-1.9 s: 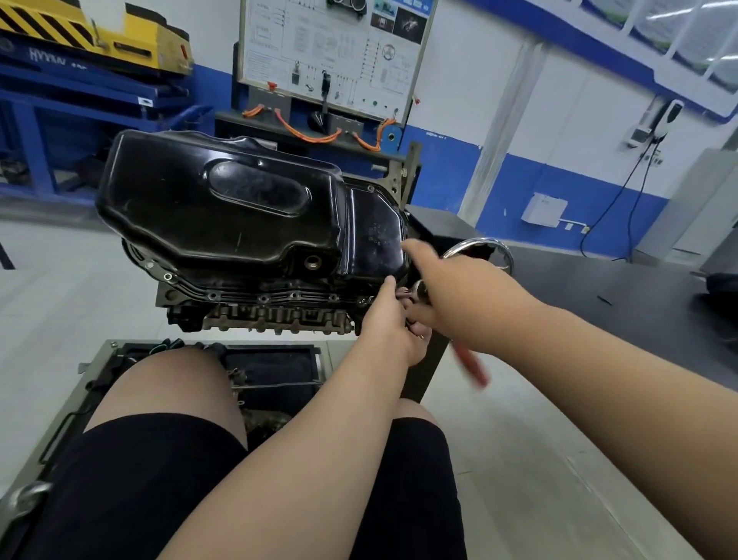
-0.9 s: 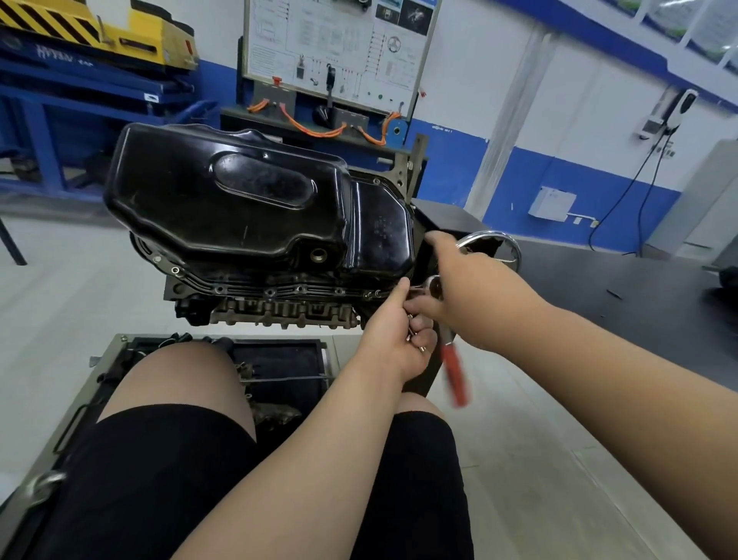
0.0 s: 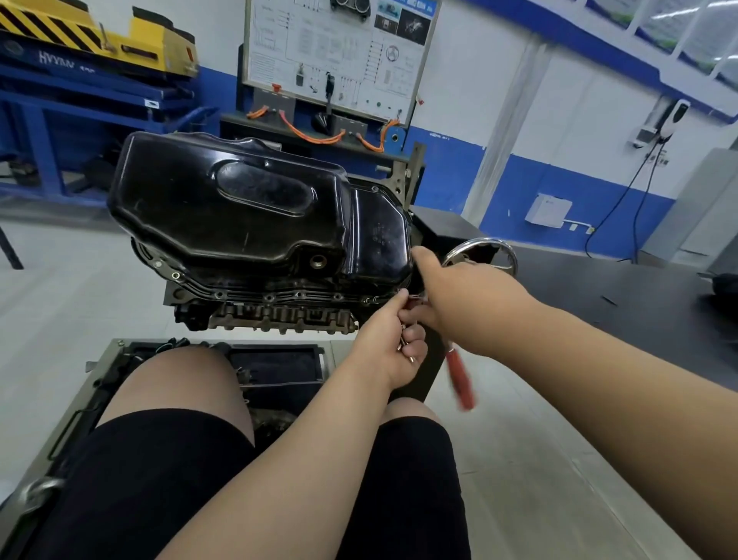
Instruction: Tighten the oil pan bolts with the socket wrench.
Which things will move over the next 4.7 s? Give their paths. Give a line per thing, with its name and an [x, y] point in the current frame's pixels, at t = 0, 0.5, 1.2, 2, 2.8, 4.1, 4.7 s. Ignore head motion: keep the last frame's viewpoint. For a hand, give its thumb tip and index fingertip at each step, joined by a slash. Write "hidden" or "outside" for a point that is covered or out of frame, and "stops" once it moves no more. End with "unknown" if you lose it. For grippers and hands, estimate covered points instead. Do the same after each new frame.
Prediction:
red-handled socket wrench: [451, 351] [420, 295] [429, 346] [453, 267] [433, 351] [413, 347] [448, 314]
handful of metal bolts: [405, 348] [408, 340] [404, 342] [406, 339] [407, 338] [396, 329] [402, 331]
right hand: [407, 297]/[414, 241] [411, 296]/[399, 236] [406, 289]/[422, 248] [419, 284]/[388, 236] [403, 298]/[410, 254] [393, 279]/[415, 267] [403, 288]/[399, 246]

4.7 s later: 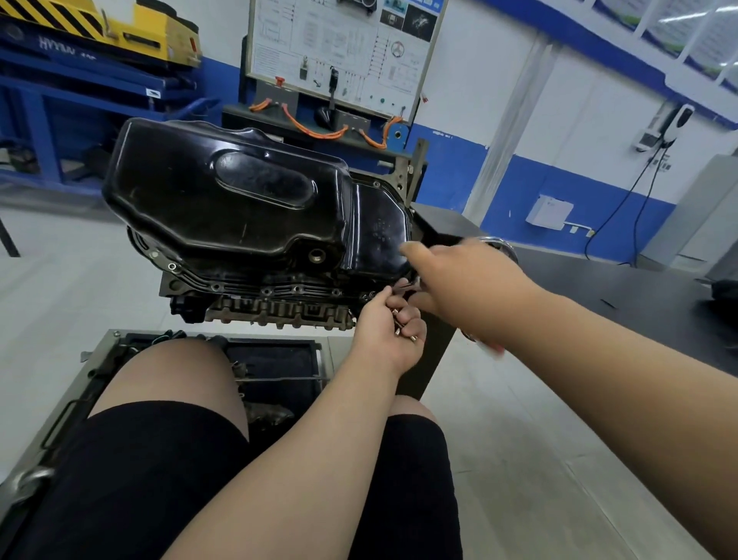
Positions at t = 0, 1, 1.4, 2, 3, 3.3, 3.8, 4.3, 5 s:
red-handled socket wrench: [447, 312] [452, 261] [409, 278] [419, 278] [420, 295] [417, 294] [426, 285] [455, 282] [438, 271]
handful of metal bolts: [400, 328] [398, 328] [397, 329] [405, 334] [402, 341] [402, 341] [368, 366] [353, 347] [346, 347]
left hand: [396, 288]/[404, 291] [395, 275]/[402, 294] [394, 275]/[402, 288] [401, 273]/[410, 293] [399, 286]/[412, 304] [398, 289]/[407, 310] [363, 345]/[378, 348] [355, 324]/[374, 326] [355, 329]/[357, 329]
right hand: [402, 285]/[400, 242] [415, 280]/[411, 264] [396, 280]/[419, 270] [399, 285]/[436, 279] [393, 301]/[428, 281] [390, 296]/[428, 289] [392, 300]/[410, 277] [394, 299]/[406, 291] [412, 273]/[422, 271]

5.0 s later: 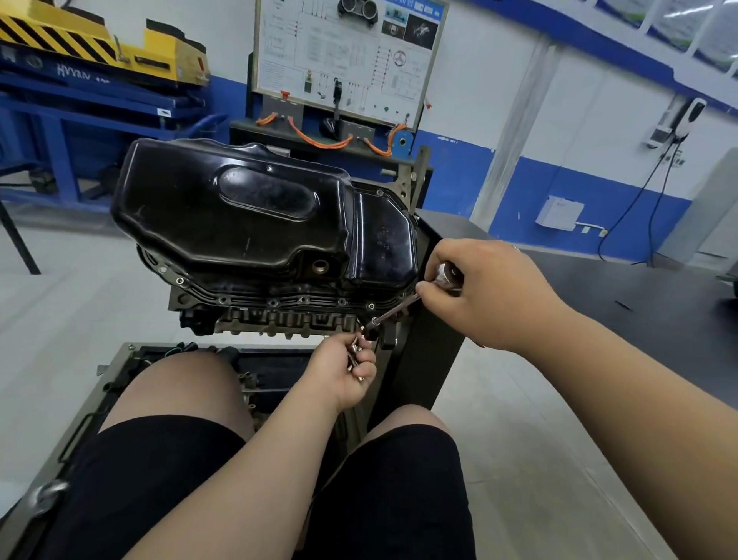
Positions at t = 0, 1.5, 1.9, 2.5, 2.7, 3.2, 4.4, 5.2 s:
red-handled socket wrench: [441, 279] [431, 279] [434, 282] [439, 300] [441, 317] [427, 327] [396, 314] [400, 326]
handful of metal bolts: [353, 357] [350, 355] [355, 351] [353, 345] [348, 336] [349, 334] [350, 321] [344, 332]
small oil pan bolt: [362, 330] [355, 335] [360, 334] [355, 330] [350, 321] [354, 315] [348, 304] [346, 304]
left hand: [361, 339]/[364, 338] [354, 340]/[363, 337] [360, 330]/[364, 332] [353, 317]/[358, 325] [347, 320]/[350, 322] [352, 312]/[352, 317] [344, 303]/[349, 306] [345, 303]/[352, 310]
right hand: [415, 282]/[425, 279] [401, 281]/[412, 277] [404, 284]/[415, 281] [409, 302]/[424, 296] [412, 318]/[434, 311] [404, 324]/[423, 320] [368, 294]/[387, 299] [372, 308]/[392, 312]

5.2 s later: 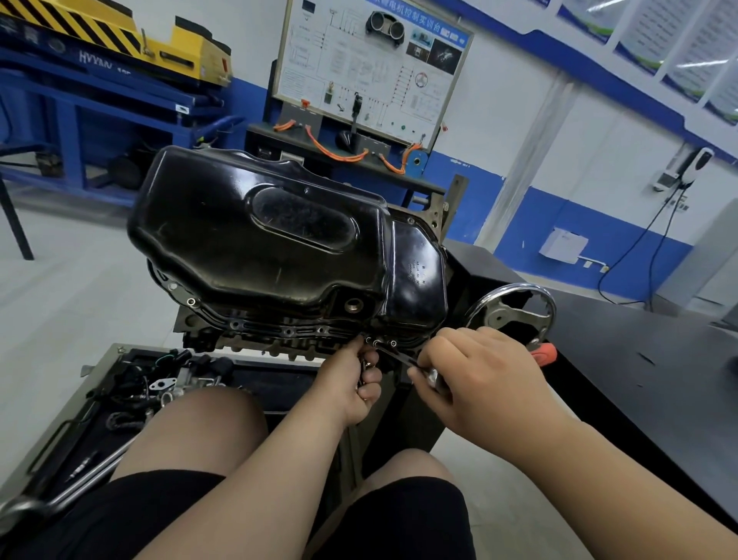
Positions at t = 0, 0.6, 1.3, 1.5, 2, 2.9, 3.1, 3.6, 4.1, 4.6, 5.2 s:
red-handled socket wrench: [434, 376] [437, 339] [416, 357] [416, 339] [407, 342] [411, 333] [421, 329] [415, 332] [429, 324] [435, 314] [413, 398]
handful of metal bolts: [363, 371] [368, 364] [365, 362] [364, 359] [362, 363] [378, 387] [385, 384] [388, 377] [400, 389] [401, 385] [393, 385]
left hand: [367, 338]/[375, 347] [372, 331]/[379, 340] [373, 336]/[373, 342] [369, 332]/[373, 341] [375, 333]/[375, 341] [379, 344]/[396, 361] [390, 351]/[401, 366] [394, 330]/[407, 341] [395, 315]/[407, 341] [401, 319]/[415, 335] [406, 333]/[407, 352]
right hand: [416, 363]/[435, 368] [409, 346]/[424, 331] [422, 367]/[389, 355] [417, 345]/[387, 333] [398, 346]/[386, 331] [401, 332]/[384, 306] [398, 320]/[404, 303] [391, 336]/[397, 308] [422, 329]/[438, 323] [414, 321]/[457, 327] [397, 333]/[464, 356]

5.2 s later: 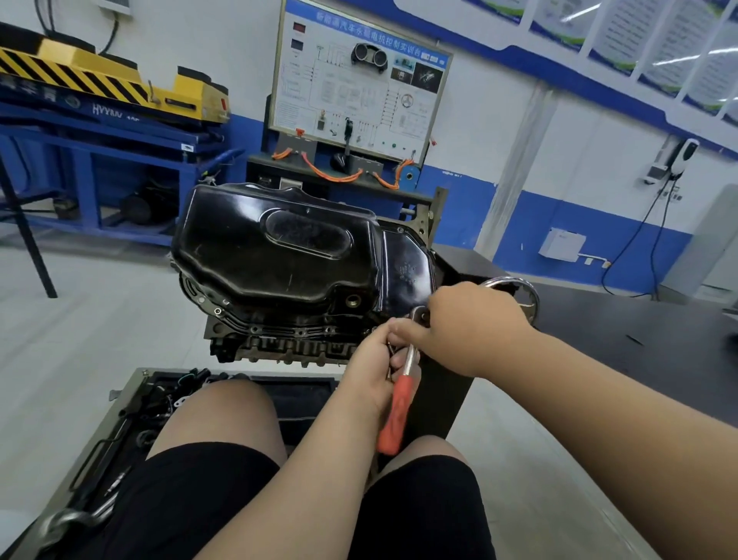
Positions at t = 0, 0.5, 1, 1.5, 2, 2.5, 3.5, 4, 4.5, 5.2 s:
red-handled socket wrench: [407, 372] [406, 370] [439, 364] [415, 318] [432, 379] [443, 370] [422, 319] [429, 330] [444, 372] [429, 321]
handful of metal bolts: [391, 366] [384, 362] [395, 359] [398, 358] [402, 366] [399, 365] [409, 363] [406, 362] [406, 360] [408, 369]
left hand: [400, 322]/[400, 336] [401, 323]/[400, 330] [404, 319]/[409, 329] [401, 322]/[414, 330] [403, 320]/[416, 334] [401, 322]/[411, 334] [404, 316]/[422, 332] stops
right hand: [388, 317]/[444, 331] [382, 315]/[432, 328] [393, 315]/[436, 322] [394, 323]/[418, 310] [395, 322]/[440, 329] [393, 324]/[439, 327] [403, 328]/[426, 309] [403, 336]/[430, 317] [411, 318]/[459, 324] [419, 330]/[432, 309]

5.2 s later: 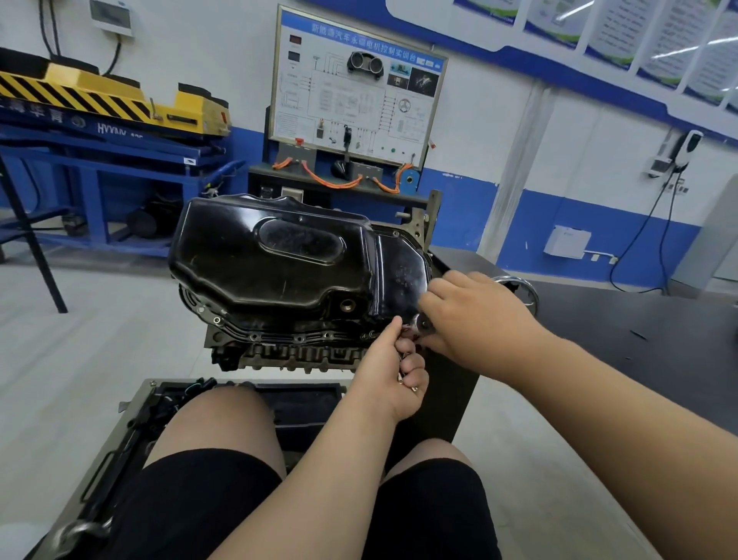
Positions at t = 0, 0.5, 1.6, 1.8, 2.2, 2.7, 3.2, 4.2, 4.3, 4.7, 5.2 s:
red-handled socket wrench: [423, 323] [414, 315] [437, 308] [406, 367] [407, 366] [418, 372] [422, 376] [418, 372] [411, 321] [426, 371] [425, 376]
handful of metal bolts: [404, 372] [398, 362] [403, 363] [390, 359] [394, 357] [395, 361] [400, 369] [397, 365] stops
right hand: [412, 333]/[425, 311] [397, 321]/[414, 300] [413, 324]/[416, 308] [380, 316]/[428, 319] [387, 318]/[438, 328] [388, 321]/[434, 330] [391, 324]/[439, 333] [388, 322]/[438, 329] [407, 328]/[418, 309] [387, 322]/[432, 321] [385, 325]/[435, 330]

